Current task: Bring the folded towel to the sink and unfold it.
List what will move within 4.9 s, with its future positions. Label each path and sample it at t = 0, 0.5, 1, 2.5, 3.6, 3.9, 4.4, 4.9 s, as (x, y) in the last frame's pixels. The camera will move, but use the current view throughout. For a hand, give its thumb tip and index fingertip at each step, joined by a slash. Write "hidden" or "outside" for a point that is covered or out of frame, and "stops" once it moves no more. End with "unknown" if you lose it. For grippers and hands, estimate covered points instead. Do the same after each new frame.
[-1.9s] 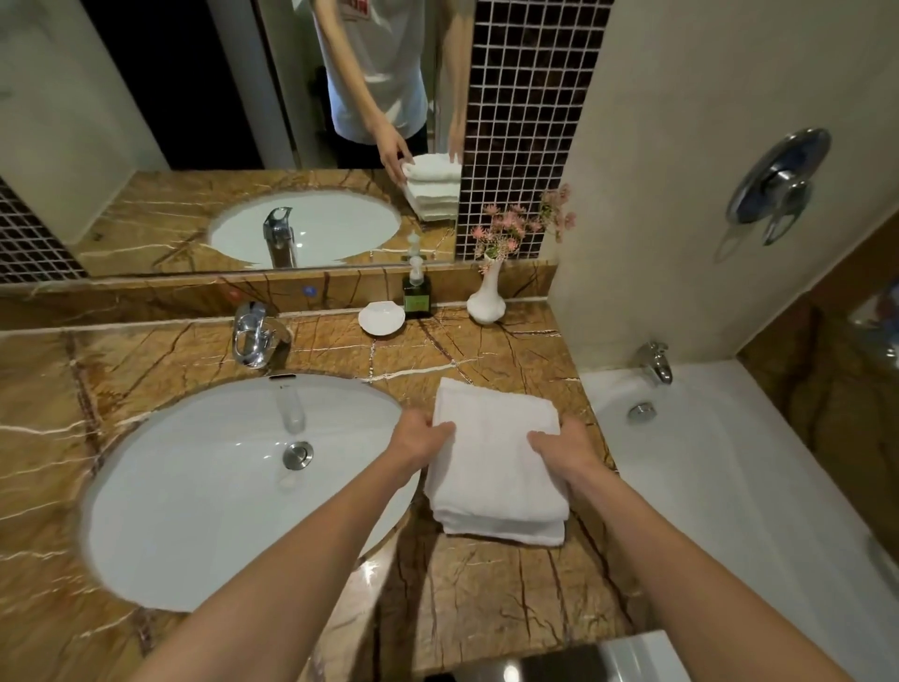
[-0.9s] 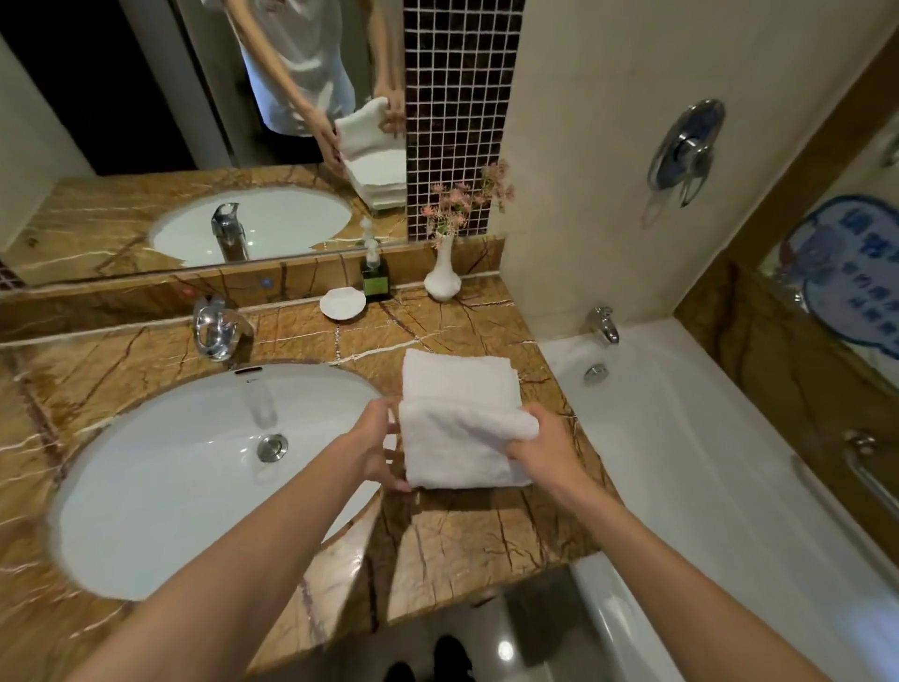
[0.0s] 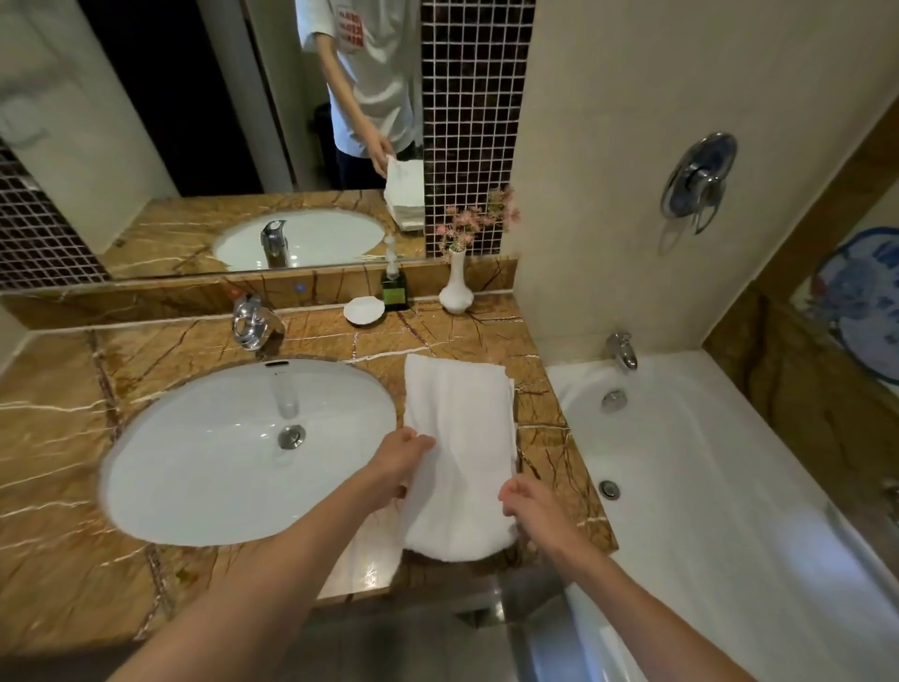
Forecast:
white hand towel: (459, 457) (461, 453) (455, 456) (423, 395) (411, 395) stops
left hand: (430, 436)/(429, 447) (444, 408)/(442, 421) (444, 406)/(450, 375) (369, 285)/(358, 266) (352, 235)/(353, 247) (360, 216)/(357, 226) (387, 220)/(382, 226) (364, 266)/(350, 265)
right hand: (503, 504)/(497, 503) (489, 415)/(503, 409) (497, 401)/(500, 420) (441, 269)/(446, 270) (477, 271)/(457, 288) (463, 264)/(465, 267) (457, 312)/(469, 327) (478, 280)/(468, 305)

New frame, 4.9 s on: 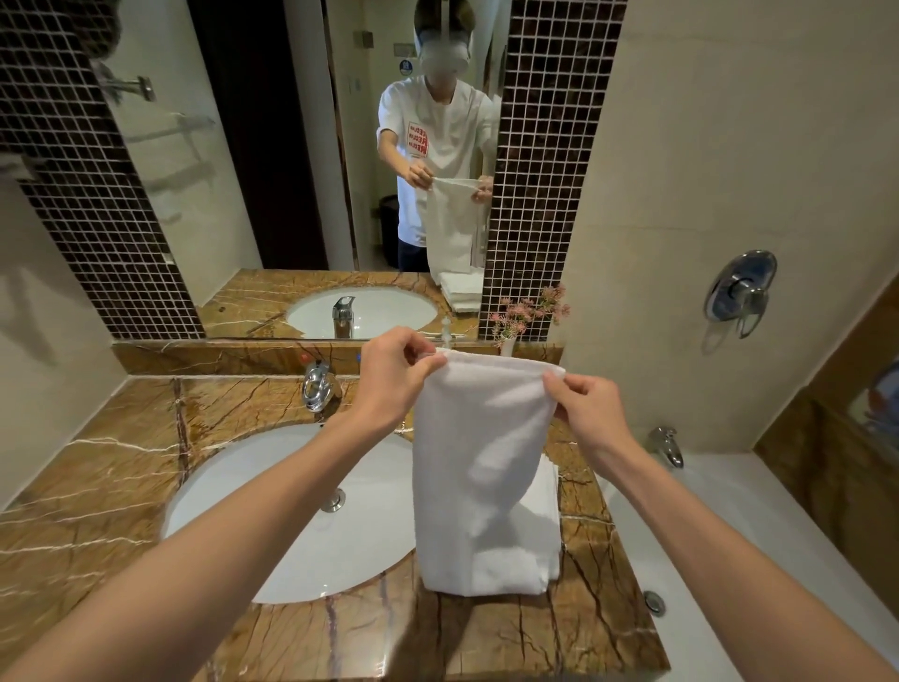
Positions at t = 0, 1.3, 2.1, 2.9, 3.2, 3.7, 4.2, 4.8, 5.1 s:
white hand towel: (475, 475) (421, 456) (353, 407) (224, 401) (260, 421) (247, 556) (208, 582) (74, 614) (82, 607)
left hand: (444, 354)/(433, 352) (331, 341)/(333, 352) (59, 180)/(55, 197) unknown
right hand: (541, 373)/(531, 395) (436, 316)/(427, 301) (275, 139)/(275, 148) outside outside (137, 304)/(132, 310) (64, 383)/(71, 389) outside outside

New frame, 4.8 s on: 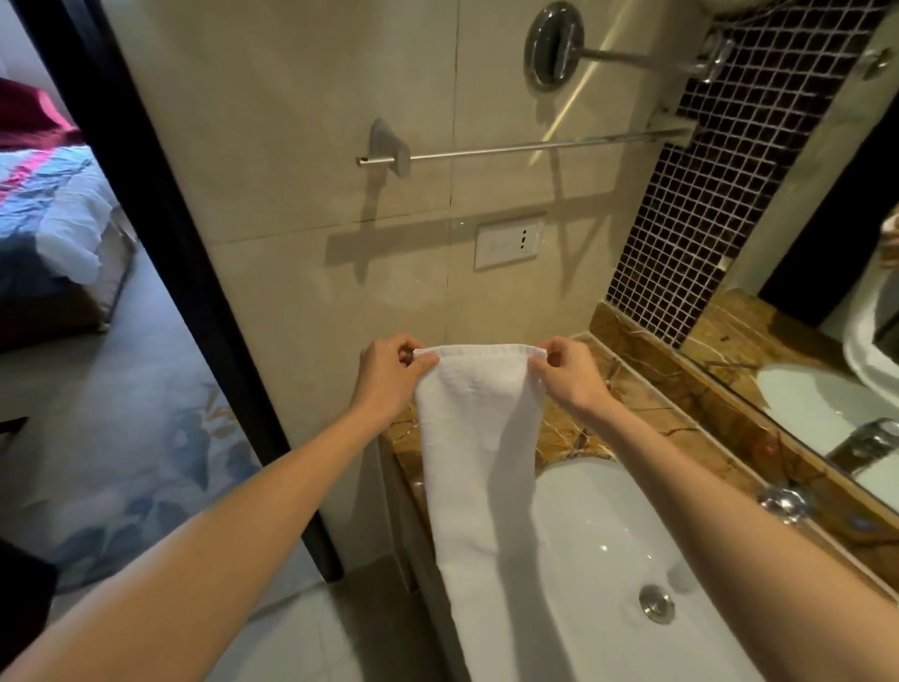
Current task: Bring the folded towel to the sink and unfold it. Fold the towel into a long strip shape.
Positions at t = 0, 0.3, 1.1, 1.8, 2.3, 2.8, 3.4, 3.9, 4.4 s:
white hand towel: (485, 541) (482, 522) (479, 530) (485, 543) (491, 566) (505, 592) (518, 636) stops
left hand: (432, 354)/(428, 358) (421, 369)/(416, 372) (436, 419)/(425, 398) (477, 501)/(463, 465) (489, 547)/(473, 503) (504, 627)/(489, 573) outside/(516, 640) outside/(520, 651) outside/(529, 647)
right hand: (532, 355)/(529, 355) (509, 365)/(506, 376) (475, 418)/(487, 387) (476, 491)/(479, 460) (503, 531)/(512, 501) (564, 627)/(567, 626) (592, 681)/(591, 676) outside outside

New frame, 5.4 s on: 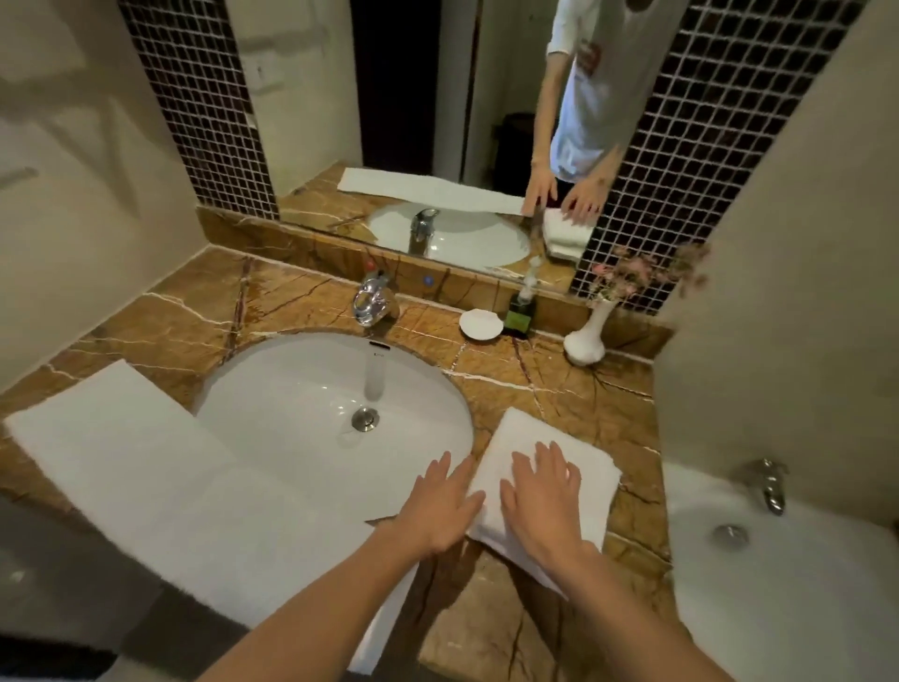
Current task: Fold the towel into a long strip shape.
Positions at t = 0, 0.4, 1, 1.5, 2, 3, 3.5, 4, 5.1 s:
white hand towel: (545, 489) (545, 491) (548, 488) (550, 506) (548, 553) (531, 594) (569, 610) (603, 643) (575, 623)
left hand: (480, 488)/(468, 453) (498, 472)/(479, 460) (499, 477)/(512, 465) (492, 507)/(506, 478) (475, 554)/(485, 544) (486, 602)/(483, 598) (569, 604)/(565, 572) (597, 623)/(599, 605) (560, 385)/(563, 409)
right hand: (506, 474)/(514, 445) (577, 501)/(610, 485) (585, 499)/(582, 495) (590, 530)/(605, 501) (573, 634)/(577, 614) (564, 638)/(572, 617) (636, 573)/(592, 585) (641, 507)/(614, 497) (668, 552)/(629, 460)

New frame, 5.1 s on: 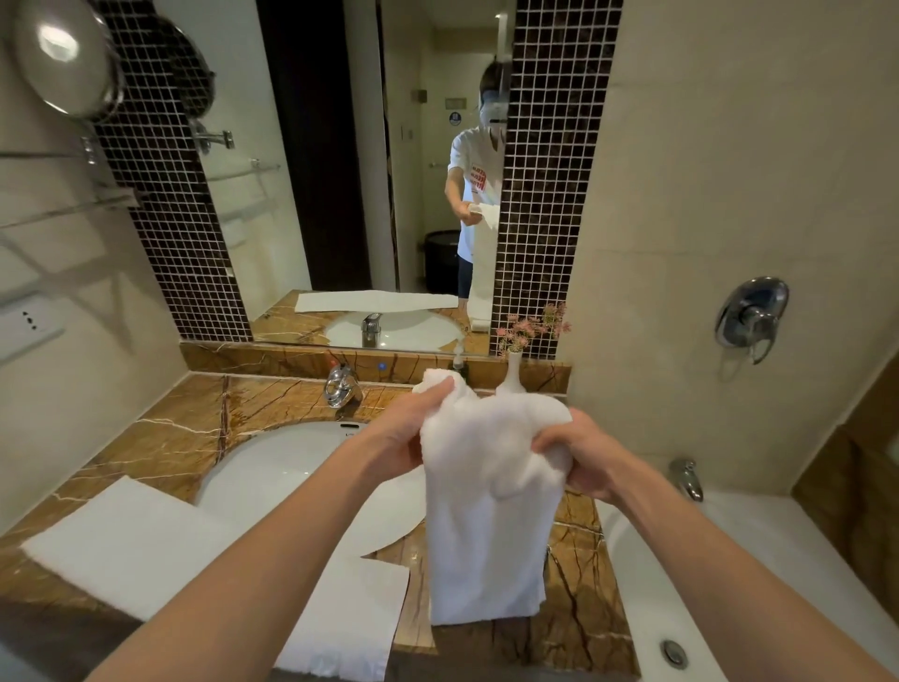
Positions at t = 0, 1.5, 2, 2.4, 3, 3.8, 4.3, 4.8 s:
white hand towel: (487, 499) (491, 491) (481, 480) (472, 473) (468, 496) (475, 498) (479, 492) (468, 460)
left hand: (455, 376)/(466, 397) (454, 374)/(442, 361) (430, 324)/(425, 341) (444, 311)/(437, 327) (448, 349)/(436, 357) (441, 367)/(436, 385) (454, 346)/(448, 363) (396, 339)/(395, 343)
right hand: (528, 452)/(510, 419) (517, 353)/(515, 334) (528, 366)/(536, 341) (514, 385)/(521, 364) (537, 374)/(538, 386) (553, 363)/(546, 368) (522, 405)/(514, 406) (471, 320)/(471, 316)

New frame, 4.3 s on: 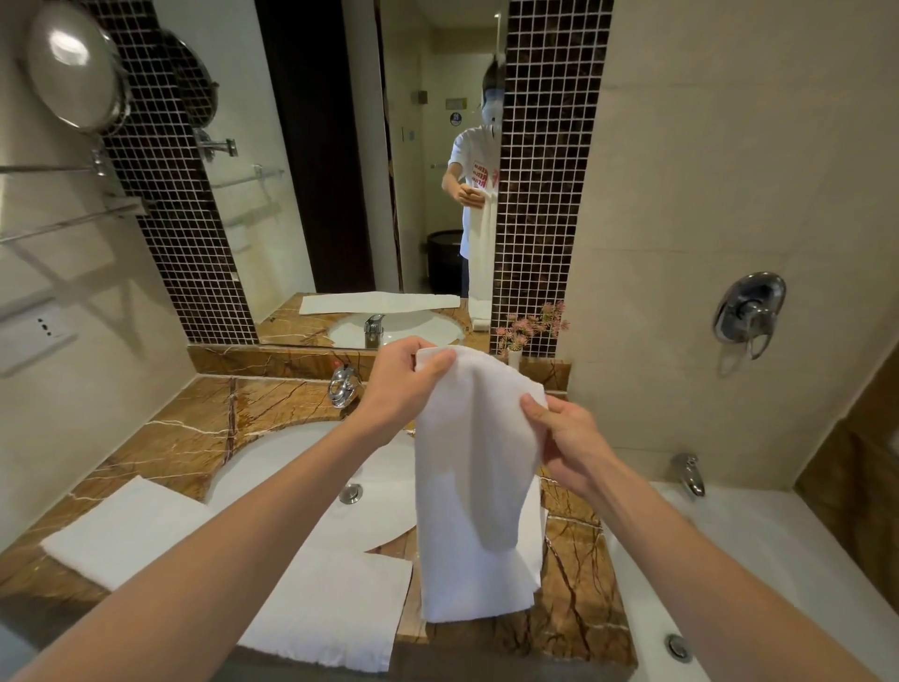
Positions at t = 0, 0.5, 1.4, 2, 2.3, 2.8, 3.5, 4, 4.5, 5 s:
white hand towel: (475, 485) (463, 454) (369, 332) (290, 282) (293, 319) (223, 440) (130, 473) (137, 521) (161, 551) (165, 551)
left hand: (449, 346)/(443, 362) (393, 340)/(393, 344) (187, 95)/(191, 110) outside (72, 20)/(98, 51) (43, 290)/(56, 309) outside (7, 479)/(13, 480) (38, 532)/(33, 525) (67, 550)/(52, 541)
right hand: (516, 401)/(509, 402) (464, 320)/(464, 316) (327, 68)/(329, 69) outside (239, 31)/(241, 24) (158, 266)/(151, 267) (82, 364)/(89, 377) (97, 443)/(90, 448) (113, 483)/(108, 483) (146, 492)/(149, 491)

